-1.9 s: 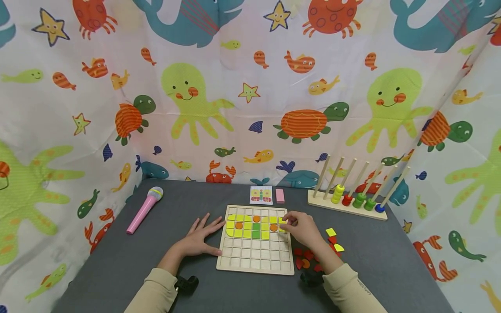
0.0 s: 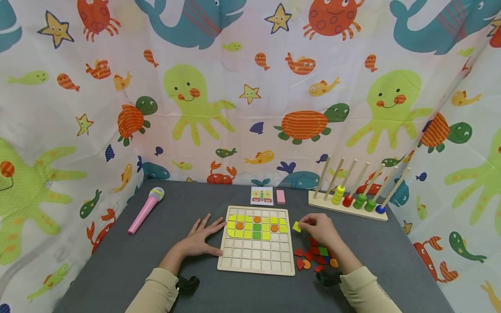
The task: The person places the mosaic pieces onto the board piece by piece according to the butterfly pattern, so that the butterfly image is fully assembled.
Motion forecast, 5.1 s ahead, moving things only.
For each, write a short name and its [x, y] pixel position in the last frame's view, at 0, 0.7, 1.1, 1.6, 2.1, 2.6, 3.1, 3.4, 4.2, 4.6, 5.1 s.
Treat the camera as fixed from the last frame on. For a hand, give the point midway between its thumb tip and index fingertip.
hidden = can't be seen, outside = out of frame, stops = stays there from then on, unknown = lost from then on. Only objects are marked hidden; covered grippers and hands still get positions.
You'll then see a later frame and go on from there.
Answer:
yellow square tile: [297, 227] [275, 234] stops
yellow quarter-circle tile: [340, 248] [340, 248] [340, 248] [339, 248] [339, 247] [339, 246] [320, 227] [297, 230] [284, 236] stops
right hand: [300, 223] [276, 231] [277, 231] [309, 231] [337, 243] [340, 243] [320, 225] [300, 228] [286, 231] [287, 233] [297, 237]

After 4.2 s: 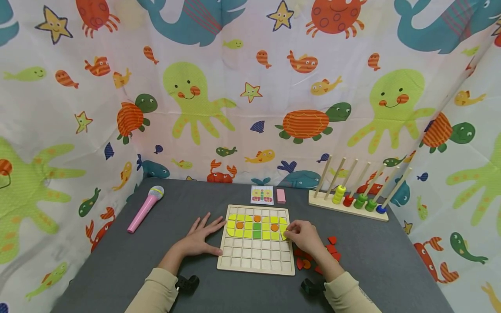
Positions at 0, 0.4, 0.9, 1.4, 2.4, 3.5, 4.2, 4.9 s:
red quarter-circle tile: [298, 252] [298, 252] [298, 252] [299, 251] [276, 234] [239, 231] [228, 241] [229, 242]
right hand: [287, 231] [287, 232] [297, 237] [299, 249] [279, 230] [242, 228] [230, 237] [243, 236]

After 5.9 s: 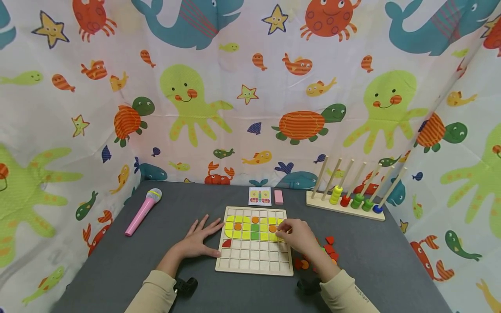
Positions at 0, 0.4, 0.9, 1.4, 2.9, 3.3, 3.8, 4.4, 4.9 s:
red square tile: [313, 242] [313, 242] [313, 242] [312, 239] [238, 241] stops
right hand: [278, 232] [294, 231] [309, 239] [312, 237] [239, 236] [236, 240] [242, 237] [267, 233] [293, 237]

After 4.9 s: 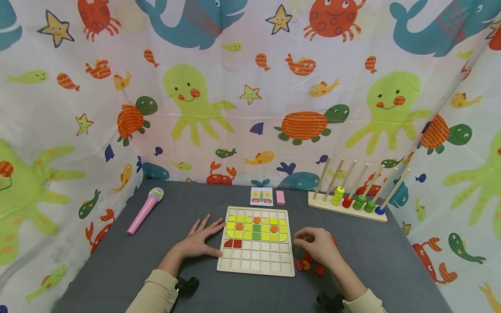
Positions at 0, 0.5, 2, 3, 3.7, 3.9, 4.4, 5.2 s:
red square tile: [314, 250] [314, 249] [286, 240] [249, 242] stops
right hand: [295, 237] [310, 246] [285, 236] [251, 238] [248, 241] [248, 241] [259, 238] [302, 243]

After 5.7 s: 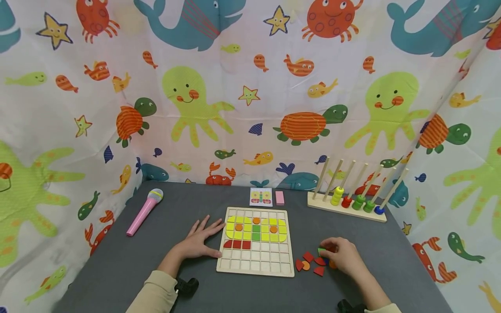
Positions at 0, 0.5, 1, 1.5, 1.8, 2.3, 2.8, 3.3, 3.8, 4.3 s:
green square tile: [322, 251] [320, 250] [302, 232] [274, 235] [263, 238] [257, 243] stops
right hand: [320, 248] [320, 249] [303, 232] [276, 232] [266, 234] [258, 240] [257, 243] [264, 237] [287, 236] [310, 238]

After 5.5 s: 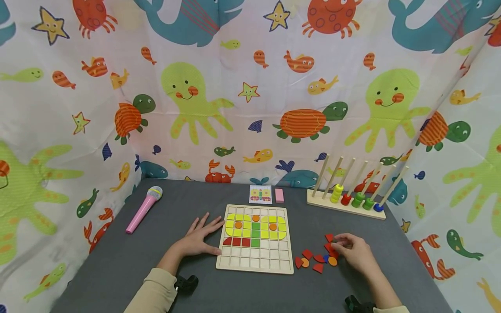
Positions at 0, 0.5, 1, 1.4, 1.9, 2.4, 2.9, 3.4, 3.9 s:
red square tile: [329, 247] [329, 247] [329, 247] [329, 247] [329, 248] [328, 248] [288, 239] [265, 242] [265, 243]
right hand: [333, 240] [333, 239] [328, 236] [327, 237] [329, 244] [329, 243] [289, 233] [266, 239] [279, 231]

